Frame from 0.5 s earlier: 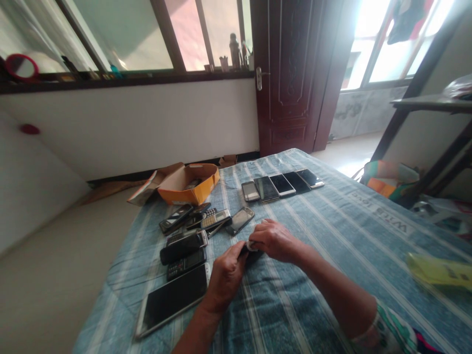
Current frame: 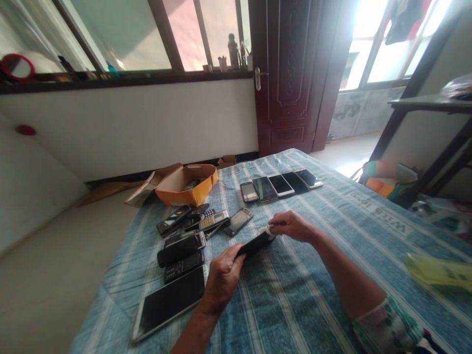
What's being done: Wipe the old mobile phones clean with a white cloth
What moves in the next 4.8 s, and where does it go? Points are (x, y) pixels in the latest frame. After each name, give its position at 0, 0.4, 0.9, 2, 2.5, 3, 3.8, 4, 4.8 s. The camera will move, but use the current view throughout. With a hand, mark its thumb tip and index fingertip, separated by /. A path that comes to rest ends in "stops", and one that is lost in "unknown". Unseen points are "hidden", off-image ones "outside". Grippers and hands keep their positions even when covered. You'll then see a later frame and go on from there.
black smartphone: (253, 245) (251, 241) (249, 237) (246, 249) (243, 246) (241, 244) (248, 241) (249, 243) (250, 248)
white cloth: (269, 232) (271, 225) (272, 225) (244, 237) (245, 234) (253, 240) (259, 236) (260, 238) (259, 240)
left hand: (243, 253)/(247, 248) (240, 252)/(241, 245) (243, 250)/(241, 243) (237, 247)/(239, 239) (231, 246)/(233, 240) (228, 244)/(230, 239) (234, 249)/(239, 243) (240, 251)/(243, 242) (240, 249)/(243, 247)
right hand: (270, 231)/(268, 232) (270, 224)/(266, 224) (271, 219)/(266, 223) (247, 238)/(250, 245) (248, 237)/(250, 243) (253, 243)/(253, 247) (264, 235)/(263, 241) (265, 237)/(263, 242) (261, 239)/(265, 243)

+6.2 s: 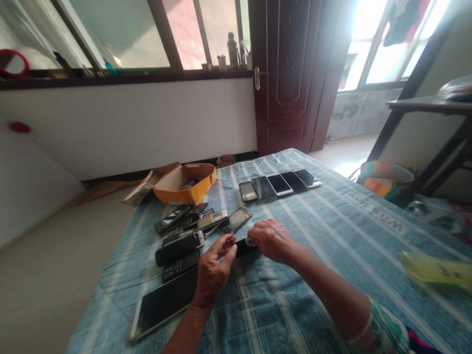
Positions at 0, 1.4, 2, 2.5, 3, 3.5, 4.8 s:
black smartphone: (244, 247) (251, 243) (249, 244) (251, 243) (250, 240) (233, 248) (230, 245)
white cloth: (251, 241) (270, 229) (264, 232) (273, 227) (268, 221) (241, 237) (237, 230)
left hand: (235, 247)/(234, 237) (237, 246)/(240, 243) (237, 246)/(239, 244) (237, 248)/(239, 246) (236, 249)/(239, 245) (237, 253)/(239, 250) (233, 255)/(234, 254)
right hand: (252, 239)/(255, 243) (270, 229)/(274, 235) (263, 231)/(265, 235) (269, 229)/(269, 230) (266, 223)/(265, 224) (242, 238)/(243, 242) (240, 233)/(241, 238)

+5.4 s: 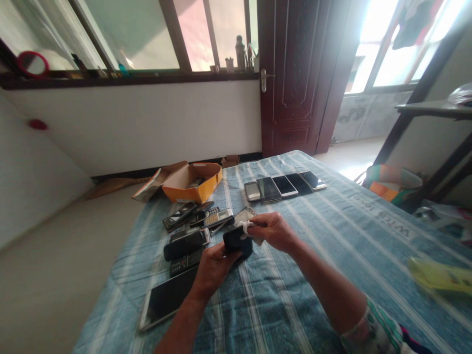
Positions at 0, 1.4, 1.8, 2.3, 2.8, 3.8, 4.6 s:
black smartphone: (237, 242) (244, 250) (250, 245) (242, 252) (253, 245) (251, 245) (256, 244)
white cloth: (248, 229) (248, 244) (266, 239) (247, 244) (271, 237) (267, 237) (279, 234)
right hand: (246, 231)/(250, 237) (255, 241)/(253, 246) (269, 237)/(271, 243) (252, 243)/(252, 246) (273, 237)/(276, 243) (266, 238)/(265, 240) (280, 238)/(277, 237)

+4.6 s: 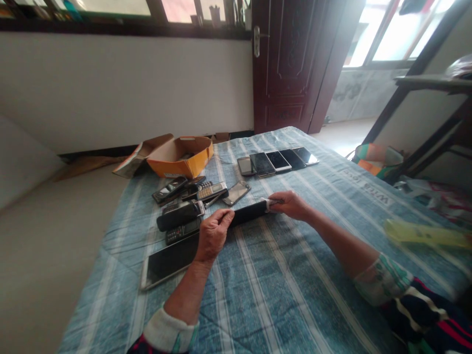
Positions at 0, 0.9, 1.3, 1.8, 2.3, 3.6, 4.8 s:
black smartphone: (248, 213) (250, 216) (247, 221) (251, 222) (245, 226) (249, 228) (259, 212)
white cloth: (271, 205) (267, 208) (254, 217) (260, 218) (248, 224) (261, 229) (245, 208)
left hand: (233, 214)/(234, 215) (239, 218)/(239, 217) (242, 218)/(242, 218) (244, 219)/(245, 219) (245, 222)/(244, 218) (256, 239)/(257, 217) (238, 231)/(240, 204)
right hand: (271, 208)/(268, 208) (269, 209)/(267, 211) (260, 216)/(260, 221) (265, 219)/(265, 223) (252, 224)/(250, 226) (257, 227)/(257, 231) (242, 228)/(234, 218)

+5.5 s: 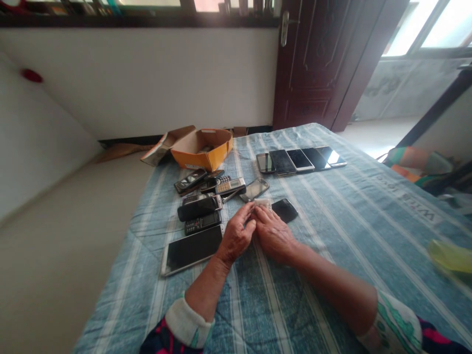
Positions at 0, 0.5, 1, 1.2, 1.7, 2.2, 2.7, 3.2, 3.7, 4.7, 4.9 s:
black smartphone: (279, 211) (268, 217) (265, 221) (276, 215) (276, 214) (279, 212) (278, 213) (265, 220) (271, 217) (278, 212) (280, 212)
white cloth: (263, 206) (276, 202) (284, 200) (269, 204) (272, 203) (270, 203) (267, 202) (282, 198) (271, 203) (262, 209) (264, 209)
right hand: (258, 227)/(250, 215) (270, 220)/(264, 208) (279, 217)/(274, 205) (264, 224)/(257, 211) (265, 222)/(260, 210) (261, 222)/(256, 209) (262, 221)/(255, 210) (274, 213)/(270, 204) (267, 221)/(259, 209) (261, 225)/(252, 220) (260, 226)/(252, 224)

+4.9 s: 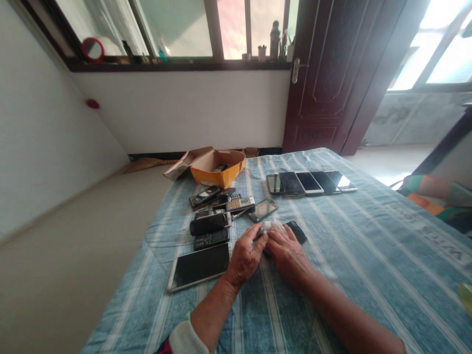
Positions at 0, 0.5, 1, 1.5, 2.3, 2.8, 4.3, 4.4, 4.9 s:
black smartphone: (290, 234) (273, 243) hidden hidden hidden (292, 227) stops
white cloth: (274, 229) (278, 232) (273, 239) (268, 238) (264, 240) (274, 246) (289, 222) (287, 223) (283, 225)
yellow spray bottle: (467, 297) (467, 297) (467, 297) (467, 297) (467, 297) (467, 297) outside outside (406, 265)
left hand: (266, 238)/(266, 225) (270, 244)/(266, 225) (264, 235)/(267, 234) (256, 226)/(255, 226) (266, 235)/(263, 230) (271, 232)/(273, 232) (284, 222)/(285, 218) (283, 223)/(285, 219) (280, 225)/(280, 220)
right hand: (269, 247)/(261, 244) (281, 231)/(273, 229) (282, 224)/(278, 227) (275, 236)/(272, 226) (284, 235)/(284, 220) (286, 259)/(280, 240) outside outside (401, 230)/(414, 218)

